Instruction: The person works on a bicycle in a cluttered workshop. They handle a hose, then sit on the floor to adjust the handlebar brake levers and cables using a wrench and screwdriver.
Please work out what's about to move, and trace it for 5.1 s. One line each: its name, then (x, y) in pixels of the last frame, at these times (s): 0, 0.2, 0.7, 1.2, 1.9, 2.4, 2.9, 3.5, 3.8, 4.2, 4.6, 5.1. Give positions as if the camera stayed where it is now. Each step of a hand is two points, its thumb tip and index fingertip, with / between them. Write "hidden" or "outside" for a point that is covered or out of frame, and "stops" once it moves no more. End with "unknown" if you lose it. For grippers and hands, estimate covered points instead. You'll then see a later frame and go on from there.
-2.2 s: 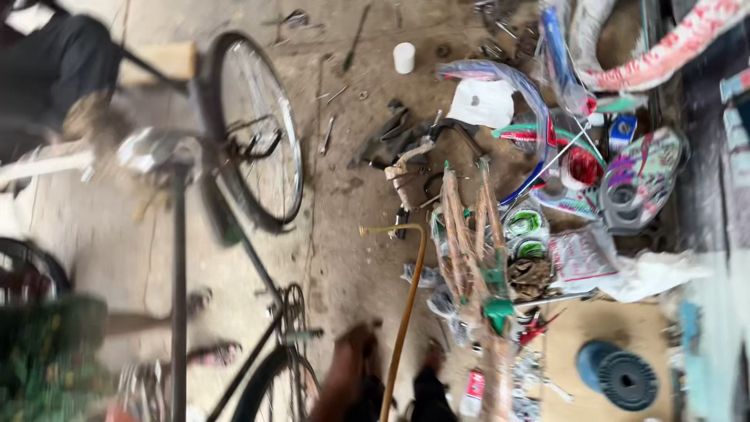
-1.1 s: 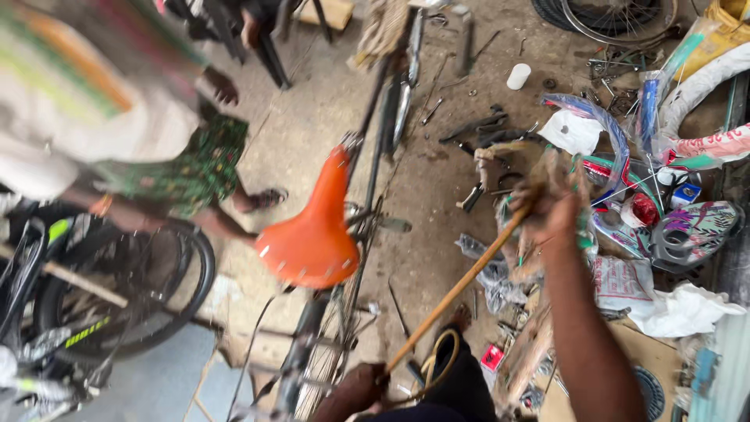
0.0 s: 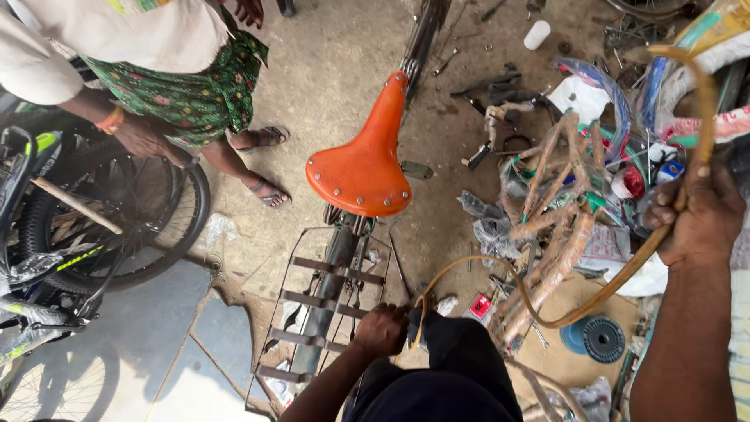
yellow air hose: (598, 299) (592, 354) (515, 281) (546, 321) (567, 334) (549, 358) (499, 371) (490, 384) (486, 368) (480, 362) (466, 369) (406, 334)
black bicycle with orange saddle: (352, 229) (352, 229) (352, 229) (352, 229) (352, 229) (352, 229) (320, 285) (319, 286) (320, 284) (319, 290) (316, 294) (305, 293)
left hand: (404, 331)/(401, 327) (406, 330)/(404, 326) (405, 333)/(410, 322) (409, 330)/(408, 324) (403, 327)/(412, 300) outside (314, 393)/(296, 376) (276, 371)/(280, 360) (285, 349)/(296, 358) (288, 349)/(298, 342) (307, 374)/(300, 354) (310, 357)/(285, 345)
right hand: (687, 174)/(680, 176) (607, 219)/(605, 204) (522, 331)/(522, 314) (460, 364)/(464, 352) (441, 383)/(449, 351) (431, 415)/(431, 404) outside (394, 407)/(403, 393) (390, 388)/(396, 373) (423, 376)/(432, 366) (381, 371)/(386, 367) (322, 361)/(320, 339)

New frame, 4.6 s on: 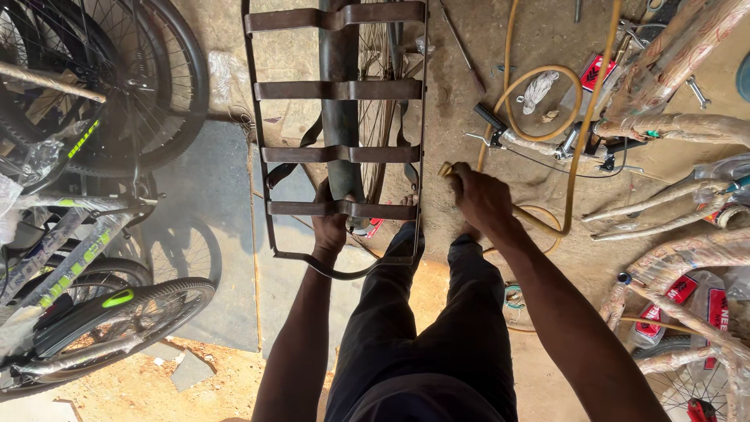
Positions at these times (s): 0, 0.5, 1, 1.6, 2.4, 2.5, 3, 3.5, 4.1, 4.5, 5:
yellow air hose: (580, 147) (472, 133) (472, 141) (474, 142) (473, 145) (474, 144) (495, 148) (489, 145) (490, 115) (491, 105) (489, 105)
black bicycle with orange saddle: (340, 100) (328, 98) (323, 103) (324, 105) (323, 105) (323, 105) (325, 105) (325, 105) (327, 66) (330, 44) (331, 7)
left hand: (354, 198)/(342, 178) (351, 178)/(313, 170) (355, 179)/(319, 170) (359, 179)/(315, 167) (361, 179)/(321, 167) (361, 179)/(320, 167) (361, 178)/(316, 164) (359, 178)/(319, 165) (348, 181)/(312, 171) (349, 179)/(313, 170) (354, 176)/(319, 161)
right hand: (450, 177)/(456, 171) (374, 182)/(365, 158) (361, 187)/(350, 171) (361, 173)/(353, 164) (361, 171)/(352, 164) (359, 170)/(350, 167) (353, 171)/(346, 163) (354, 169)/(353, 180) (356, 180)/(350, 178) (353, 177)/(344, 176) (349, 171)/(349, 172)

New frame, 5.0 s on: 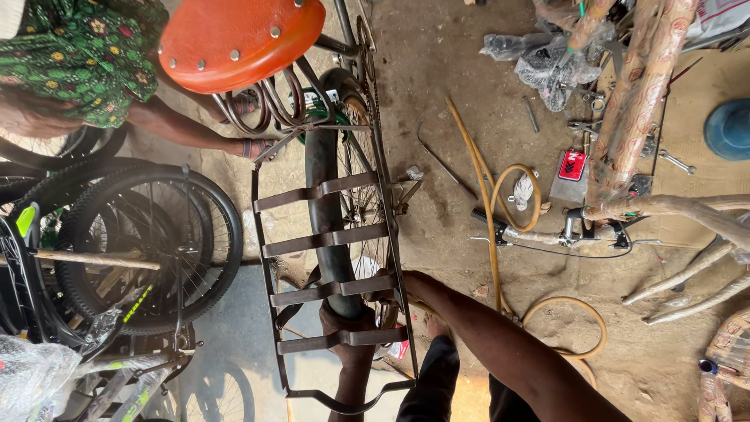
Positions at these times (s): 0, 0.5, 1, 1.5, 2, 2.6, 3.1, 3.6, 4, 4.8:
yellow air hose: (487, 211) (554, 239) (500, 261) (494, 303) (527, 282) (536, 230) stops
black bicycle with orange saddle: (326, 176) (320, 108) stops
paper-wrapped green bicycle frame with handlebar: (633, 94) (633, 94) (633, 94) (633, 94) (633, 94) (633, 94) (633, 94) outside outside outside
left hand: (363, 306)/(329, 297) (409, 373)/(383, 347) (464, 360)/(459, 342) (393, 417)/(373, 407) (624, 360)/(598, 336) outside/(749, 223) (740, 235)/(739, 225) (625, 244)/(615, 254) (633, 229)/(621, 253) (634, 204)/(623, 220)
right hand: (360, 301)/(361, 300) (500, 329)/(496, 319) (538, 346)/(525, 347) outside outside/(703, 414) (747, 211)/outside (733, 242)/(708, 220) (733, 126)/(713, 136) outside/(740, 71) outside

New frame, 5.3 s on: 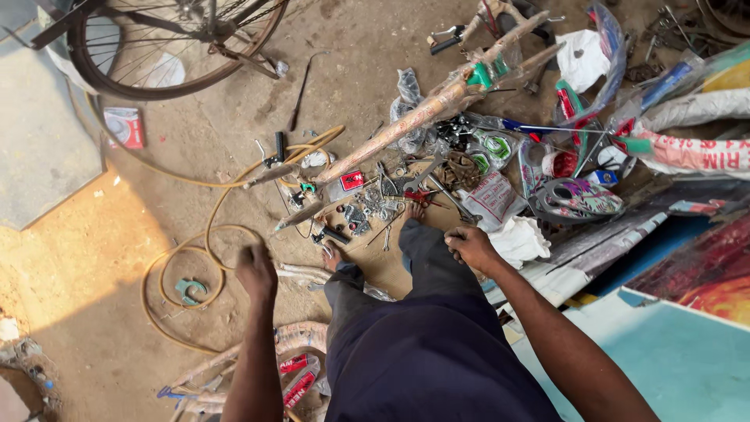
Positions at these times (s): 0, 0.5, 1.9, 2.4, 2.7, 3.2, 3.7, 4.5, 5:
paper-wrapped green bicycle frame with handlebar: (410, 121) (410, 121) (410, 121) (410, 121) (410, 121) (366, 119) (379, 138) (390, 133) (376, 147)
left hand: (263, 237)/(267, 248) (382, 324)/(377, 352) (415, 266)/(409, 265) (404, 259)/(398, 258) (404, 235)/(397, 232) (298, 211)/(291, 203) (289, 158)/(276, 147) (296, 145)/(298, 152) (301, 156)/(289, 152)
right hand: (444, 238)/(442, 239) (429, 242)/(427, 239) (376, 220)/(371, 210) (371, 204)/(365, 195) (367, 194)/(361, 184) (375, 136)/(374, 131) (391, 118)/(392, 107) (409, 85)/(417, 84) (411, 68)/(411, 69)

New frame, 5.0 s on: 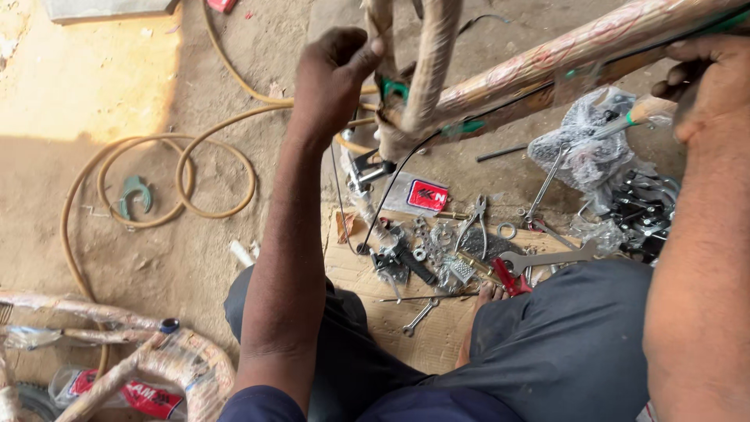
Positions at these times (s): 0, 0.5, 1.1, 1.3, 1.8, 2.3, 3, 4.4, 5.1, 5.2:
paper-wrapped green bicycle frame with handlebar: (574, 64) (512, 123) (512, 123) (512, 123) (571, 66) (642, 17) stops
thin black brake cable: (422, 298) (422, 298) (422, 298) (422, 298) (422, 298) (422, 298) (413, 320) (407, 273) (332, 193) (293, 208)
left hand: (379, 44)/(365, 39) (350, 141)/(331, 115) (353, 170)/(345, 145) (336, 163)/(334, 140) (357, 178)/(351, 156) (424, 210)/(414, 182) (411, 205)/(404, 178) (409, 204)/(400, 173) (212, 110)/(241, 103) (78, 127)/(101, 104)
right hand: (686, 46)/(685, 49) (518, 154)/(527, 139) (449, 197)/(449, 176) (476, 136)/(480, 123) (476, 122)/(492, 74) (483, 193)/(487, 170) (427, 322)/(421, 313) (417, 275)/(401, 273) (394, 218)/(389, 209) (399, 237)/(396, 230)

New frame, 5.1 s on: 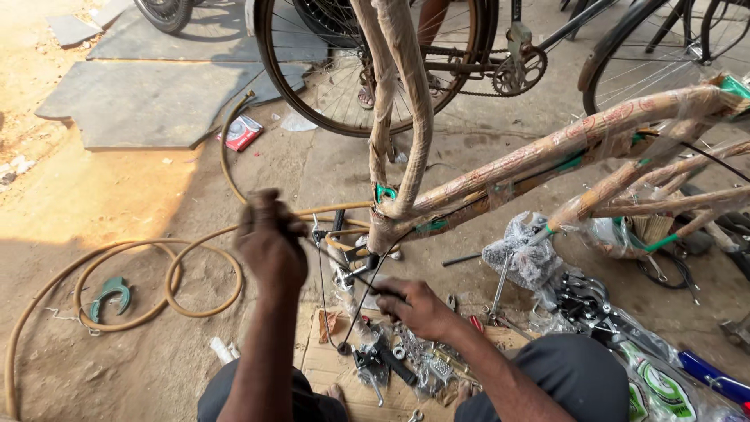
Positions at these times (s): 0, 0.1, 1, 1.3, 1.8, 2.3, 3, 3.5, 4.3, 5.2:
thin black brake cable: (340, 266) (306, 279) (341, 256) (275, 228) (326, 259) (286, 252) (311, 269) (318, 286) (323, 297) (319, 297)
left hand: (263, 202)/(282, 199) (171, 205)/(188, 193) (303, 258)/(335, 251) (331, 256)/(348, 249) (355, 282)/(354, 287) (317, 289)/(315, 284) (355, 332)/(349, 328) (355, 345)/(357, 339) (350, 358)/(348, 357) (347, 362)/(346, 357)
right hand: (381, 302)/(375, 296) (383, 324)/(380, 320) (413, 242)/(393, 246) (369, 285)/(367, 288) (360, 294)/(357, 297) (380, 319)/(382, 321) (366, 384)/(380, 378) (369, 357)/(370, 351) stops

